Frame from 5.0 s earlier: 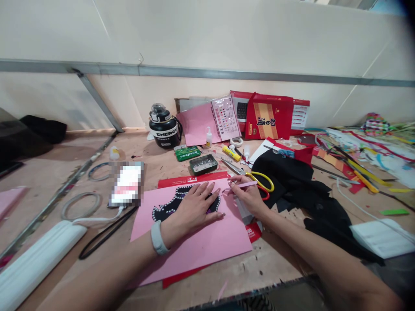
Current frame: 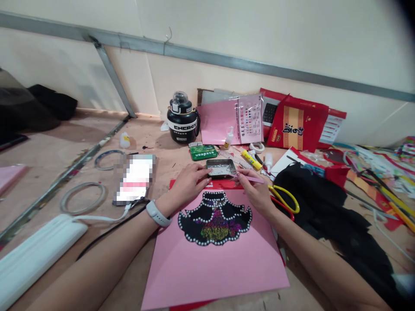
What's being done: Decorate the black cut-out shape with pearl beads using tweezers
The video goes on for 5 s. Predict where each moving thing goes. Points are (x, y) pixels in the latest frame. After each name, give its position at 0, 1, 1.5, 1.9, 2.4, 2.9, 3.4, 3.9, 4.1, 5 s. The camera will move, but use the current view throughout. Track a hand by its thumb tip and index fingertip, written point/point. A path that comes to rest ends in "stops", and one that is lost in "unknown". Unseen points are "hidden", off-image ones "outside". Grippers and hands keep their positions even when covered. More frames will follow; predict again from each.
pink tweezers: (250, 178) (245, 168) (233, 180) (229, 185) (230, 186) (233, 174) (233, 174) (231, 175) (231, 180) (225, 191)
left hand: (211, 179)/(214, 172) (225, 165)/(225, 165) (212, 163)/(213, 165) (209, 162)/(211, 162) (210, 164)/(210, 167) (209, 184)/(201, 192) (211, 185)/(204, 188) stops
right hand: (238, 174)/(235, 172) (236, 163)/(231, 160) (223, 178)/(219, 180) (219, 184)/(214, 184) (221, 183)/(215, 185) (226, 171)/(223, 176) (225, 171)/(223, 176) (224, 173)/(222, 178) (225, 181)/(219, 180) (221, 198)/(210, 190)

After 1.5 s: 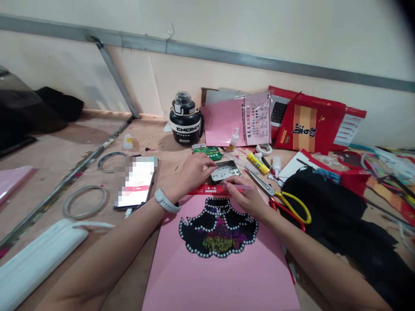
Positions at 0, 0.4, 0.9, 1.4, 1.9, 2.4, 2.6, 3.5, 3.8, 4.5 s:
pink tweezers: (239, 187) (235, 192) (235, 193) (239, 179) (238, 179) (236, 180) (236, 187) (230, 199) (230, 198) (251, 173)
left hand: (216, 167)/(218, 169) (213, 166)/(215, 166) (214, 168)/(214, 171) (212, 189)/(204, 197) (215, 190)/(207, 194) (216, 190)/(207, 195) (214, 190)/(207, 195) (216, 191)/(207, 195) (216, 191)/(208, 196) (226, 171)/(227, 166)
right hand: (228, 184)/(223, 186) (224, 190)/(218, 190) (226, 190)/(219, 191) (231, 176)/(228, 181) (230, 176)/(228, 181) (229, 178)/(226, 183) (230, 187)/(223, 185) (225, 205)/(214, 197) (226, 202)/(216, 195) (243, 170)/(235, 166)

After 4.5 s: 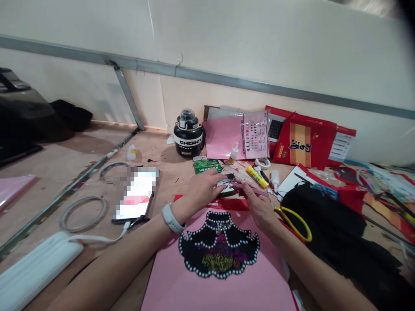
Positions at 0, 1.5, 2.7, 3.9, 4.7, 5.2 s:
pink tweezers: (252, 187) (254, 194) (256, 190) (277, 199) hidden hidden
left hand: (227, 185)/(228, 179) (227, 184)/(219, 189) (227, 187)/(230, 178) (216, 197)/(213, 194) outside/(212, 309) outside
right hand: (243, 184)/(236, 179) (242, 190)/(236, 183) (246, 187)/(240, 181) (277, 205)/(267, 197) outside/(267, 282) (259, 232)/(249, 216)

